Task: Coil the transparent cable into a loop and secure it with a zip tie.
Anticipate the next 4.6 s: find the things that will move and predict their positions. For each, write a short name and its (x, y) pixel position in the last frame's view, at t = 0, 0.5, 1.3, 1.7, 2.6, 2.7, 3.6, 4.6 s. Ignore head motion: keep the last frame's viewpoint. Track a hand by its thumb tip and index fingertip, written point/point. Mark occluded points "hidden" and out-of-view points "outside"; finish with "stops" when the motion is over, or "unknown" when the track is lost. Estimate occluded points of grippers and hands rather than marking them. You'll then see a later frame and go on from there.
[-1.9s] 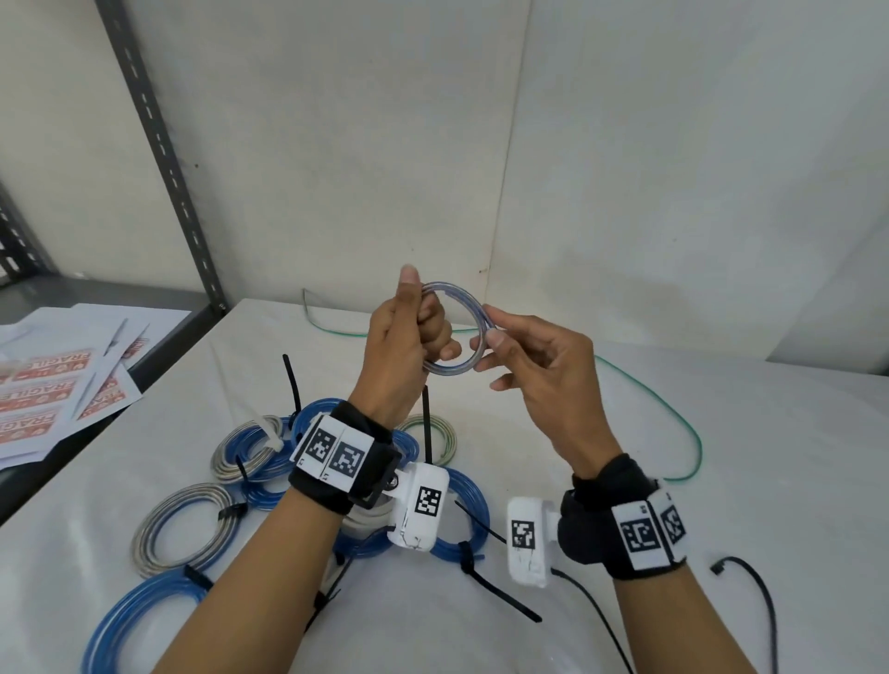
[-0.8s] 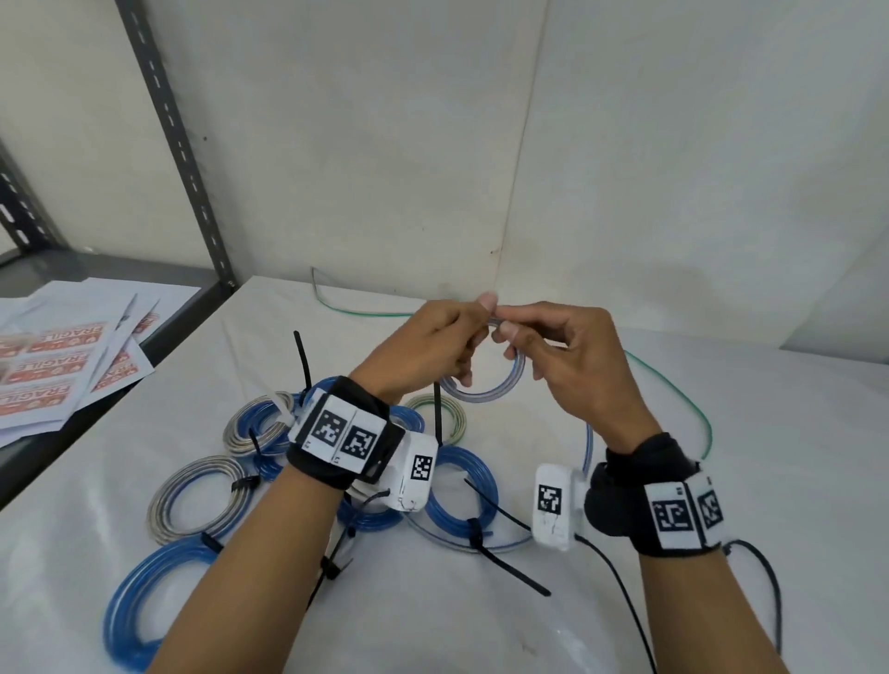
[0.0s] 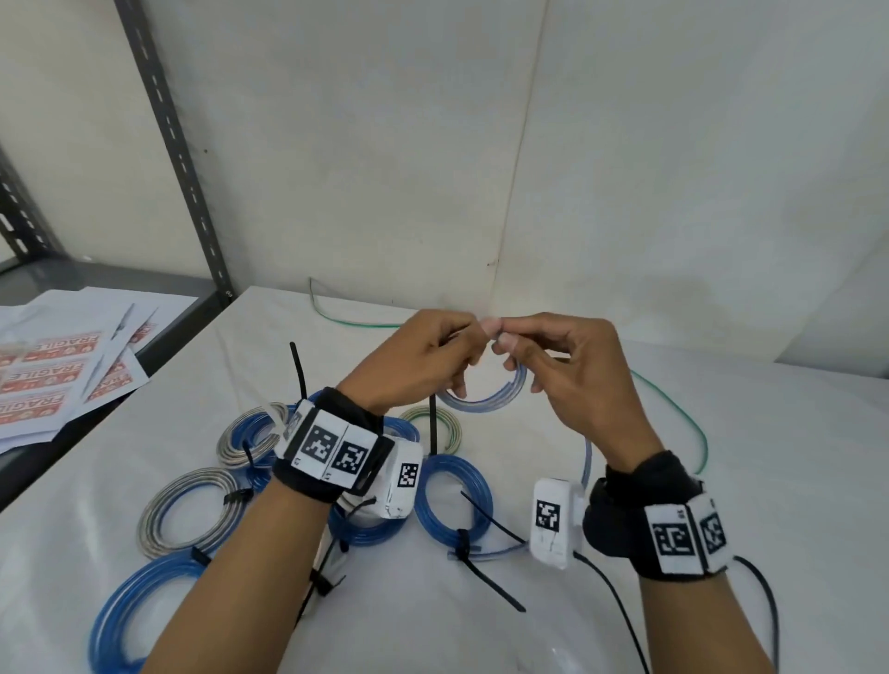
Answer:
transparent bluish cable: (485, 375) (482, 313) (485, 312) (501, 390) (498, 361) (495, 347) (474, 322) (469, 309)
left hand: (488, 313)/(468, 359) (449, 268)/(464, 310) (448, 263)/(462, 304) (504, 331)/(497, 367) (501, 311)/(478, 357) (495, 300)/(470, 345) (456, 266)/(454, 307) (440, 252)/(440, 299)
right hand: (511, 335)/(496, 328) (520, 311)/(523, 281) (519, 307)/(519, 271) (522, 347)/(496, 333) (530, 324)/(511, 309) (542, 312)/(534, 302) (506, 320)/(518, 303) (510, 315)/(510, 292)

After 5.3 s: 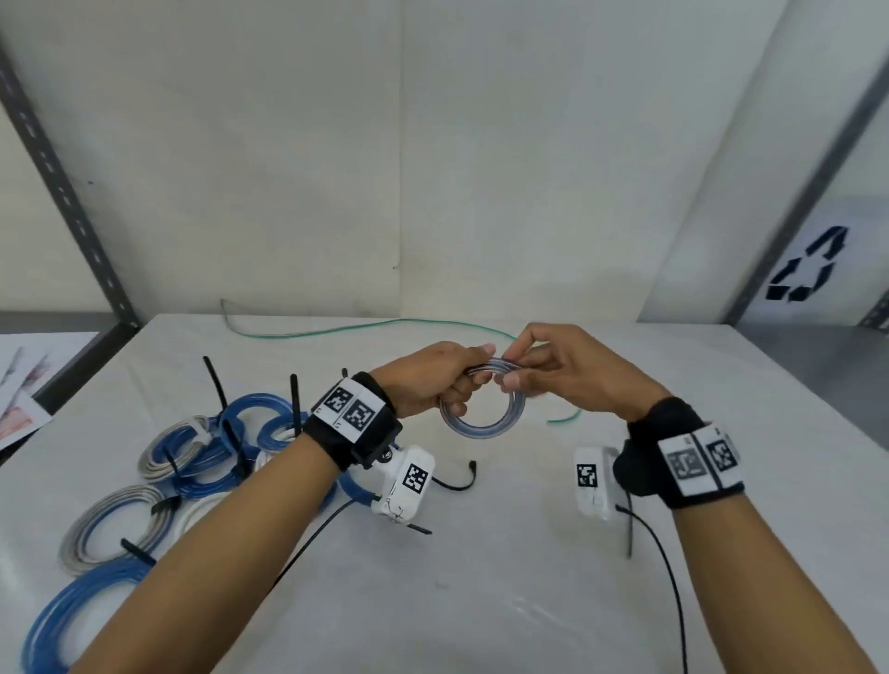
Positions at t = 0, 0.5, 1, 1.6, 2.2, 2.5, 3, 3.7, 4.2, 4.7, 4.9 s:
transparent bluish cable: (482, 397) (511, 407) (439, 357) (427, 357) (417, 353) (420, 348) (431, 374) (432, 407) (435, 387) (409, 487) (425, 502)
black zip tie: (629, 525) (621, 496) (484, 343) (458, 327) (430, 330) (439, 332) (452, 334) (461, 336) (466, 341) (441, 446) (442, 495)
left hand: (495, 345)/(479, 380) (510, 357)/(495, 386) (424, 307)/(425, 342) (426, 300)/(432, 313) (424, 292)/(433, 304) (430, 296)/(439, 309) (442, 317)/(448, 335) (454, 350)/(442, 373) (457, 371)/(448, 376) (419, 477)/(418, 474) (416, 520)/(415, 508)
right hand: (514, 383)/(519, 372) (616, 491)/(618, 460) (474, 359)/(464, 365) (471, 303)/(447, 341) (447, 313)/(441, 365) (456, 302)/(446, 357) (469, 284)/(471, 286) (484, 276)/(483, 278) (480, 301)/(479, 307) (457, 451)/(458, 449) (466, 497)/(471, 486)

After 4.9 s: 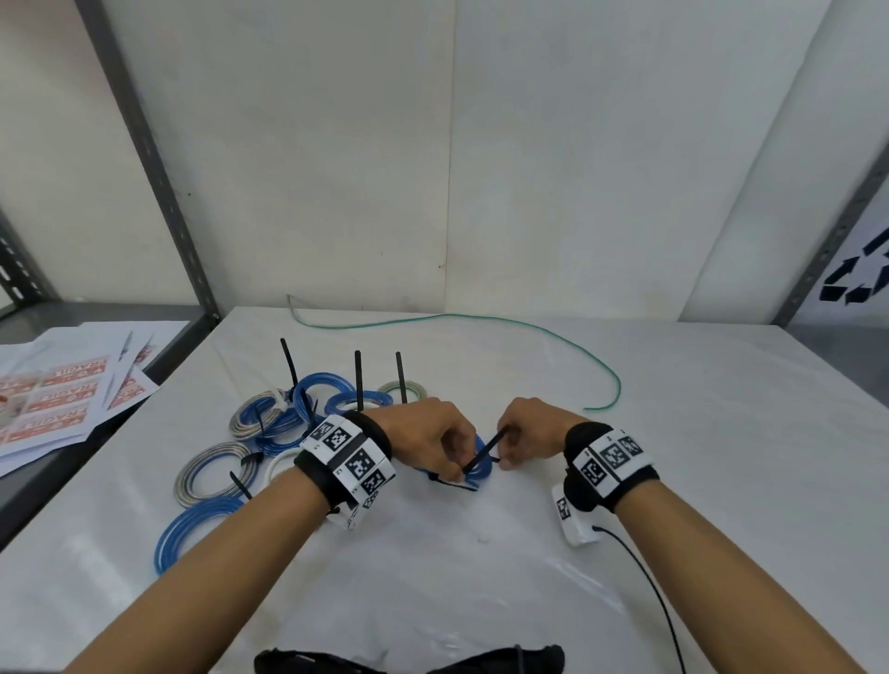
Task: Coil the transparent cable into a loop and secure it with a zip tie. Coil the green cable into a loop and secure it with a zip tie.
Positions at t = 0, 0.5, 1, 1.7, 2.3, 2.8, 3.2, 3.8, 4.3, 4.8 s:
green cable: (465, 315) (465, 315) (478, 304) (483, 312) (458, 287) (431, 255) (432, 268) (446, 294) (437, 296) (434, 314)
black zip tie: (485, 450) (463, 477) stops
black zip tie: (497, 460) (598, 439) stops
left hand: (461, 480)/(459, 470) (486, 420)/(503, 425) (519, 373)/(524, 372) (442, 275)/(442, 291) (395, 221)/(392, 242) (395, 245)/(395, 266) (405, 261)/(402, 280) (447, 275)/(448, 264) (434, 283)/(430, 288) (441, 291)/(433, 314)
right hand: (504, 469)/(509, 459) (599, 389)/(628, 392) (590, 395)/(603, 392) (520, 256)/(509, 267) (485, 272)/(477, 272) (456, 263)/(461, 252) (475, 273)/(459, 269) (463, 285)/(457, 278) (452, 286)/(454, 285) (444, 309)/(443, 310)

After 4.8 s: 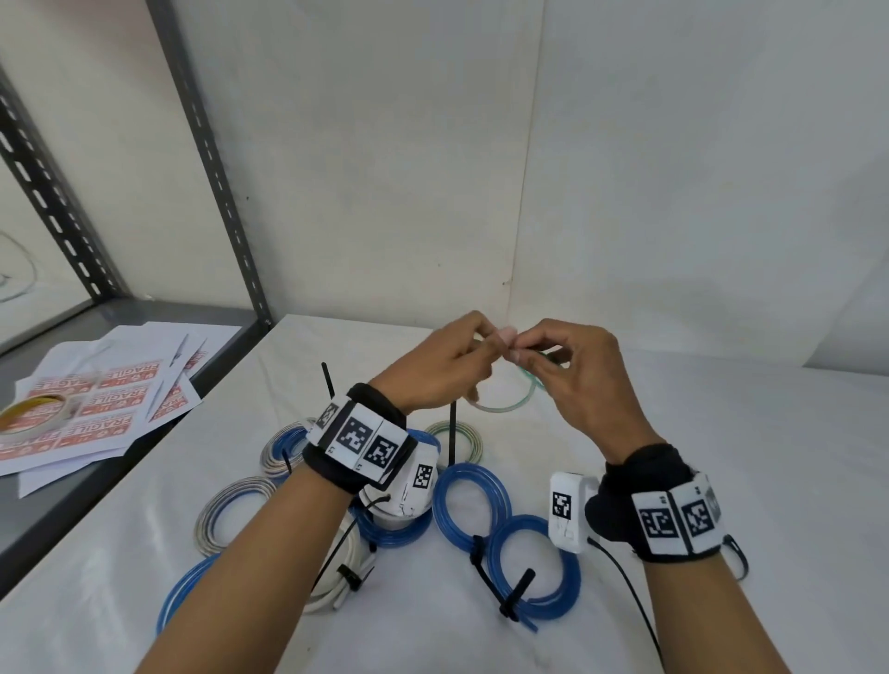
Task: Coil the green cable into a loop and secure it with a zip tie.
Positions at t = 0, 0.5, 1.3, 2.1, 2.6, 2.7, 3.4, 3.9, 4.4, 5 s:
green cable: (501, 378) (499, 338) (469, 316) (468, 310) (476, 352) (468, 331) (468, 325) (476, 357) (484, 351) (479, 337)
left hand: (509, 331)/(496, 356) (484, 285)/(477, 329) (421, 267)/(427, 312) (421, 266)/(428, 308) (467, 296)/(460, 350) (435, 273)/(438, 322) (439, 276)/(447, 323) (472, 296)/(462, 345) (453, 298)/(461, 336) (440, 292)/(455, 329)
right hand: (510, 352)/(509, 354) (516, 327)/(519, 317) (505, 325)/(504, 313) (501, 325)/(505, 298) (510, 333)/(500, 315) (513, 326)/(507, 307) (514, 323)/(508, 305) (508, 331)/(496, 312) (517, 328)/(504, 305) (514, 320)/(508, 298)

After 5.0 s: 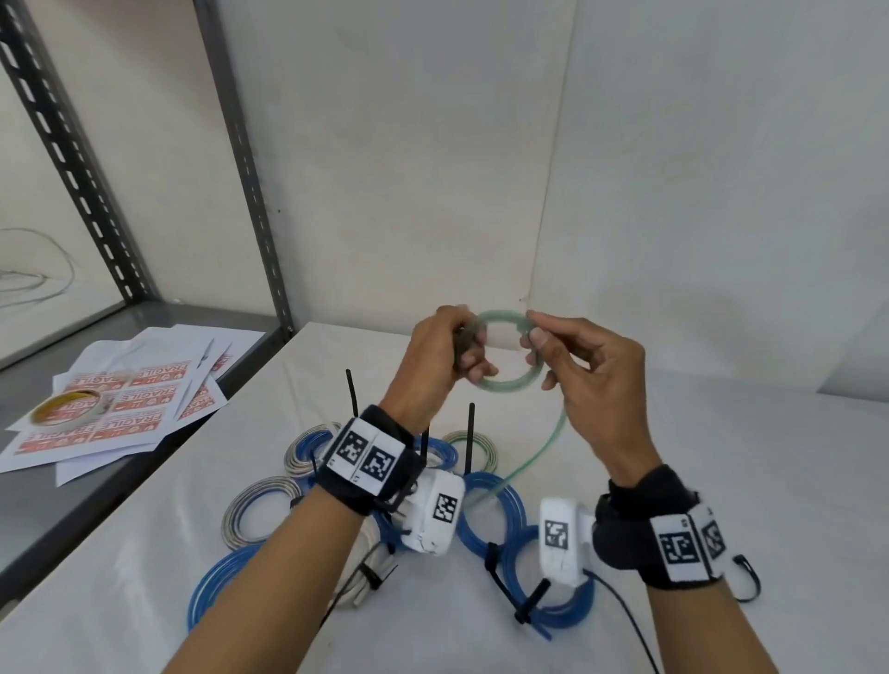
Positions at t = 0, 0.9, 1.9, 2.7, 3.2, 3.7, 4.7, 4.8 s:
green cable: (504, 350) (501, 357) (496, 357) (494, 367) (500, 355) (508, 397) (619, 472) (609, 466)
black zip tie: (756, 591) (756, 591) (756, 591) (756, 591) (756, 591) (735, 574) (706, 551) (720, 507)
left hand: (467, 307)/(482, 343) (483, 300)/(485, 349) (475, 297)/(475, 337) (476, 305)/(487, 356) (476, 296)/(478, 339) (496, 322)/(508, 374) (619, 427)/(614, 462) (608, 420)/(607, 453)
right hand: (538, 336)/(532, 315) (541, 338)/(531, 318) (540, 334)/(535, 323) (528, 355)/(516, 329) (541, 335)/(539, 336) (530, 382)/(528, 352) (691, 529)/(689, 531) (691, 487)/(695, 486)

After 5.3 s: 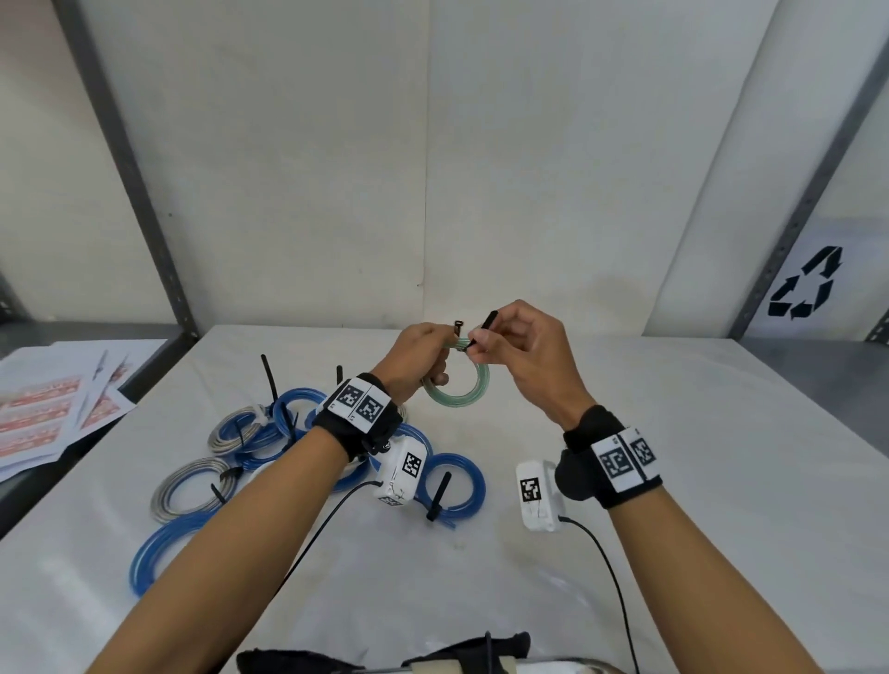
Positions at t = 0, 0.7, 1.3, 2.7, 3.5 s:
green cable: (457, 374) (449, 350) (452, 353) (450, 383) (466, 395)
black zip tie: (474, 333) (461, 332) (462, 331) (467, 306) (458, 362)
left hand: (450, 338)/(454, 343) (447, 312)/(468, 314) (457, 319)/(464, 329) (460, 333)/(457, 354) (475, 390)/(461, 391)
right hand: (479, 334)/(486, 335) (469, 324)/(461, 339) (474, 310)/(476, 308) (487, 269)/(479, 266) (467, 333)/(465, 332)

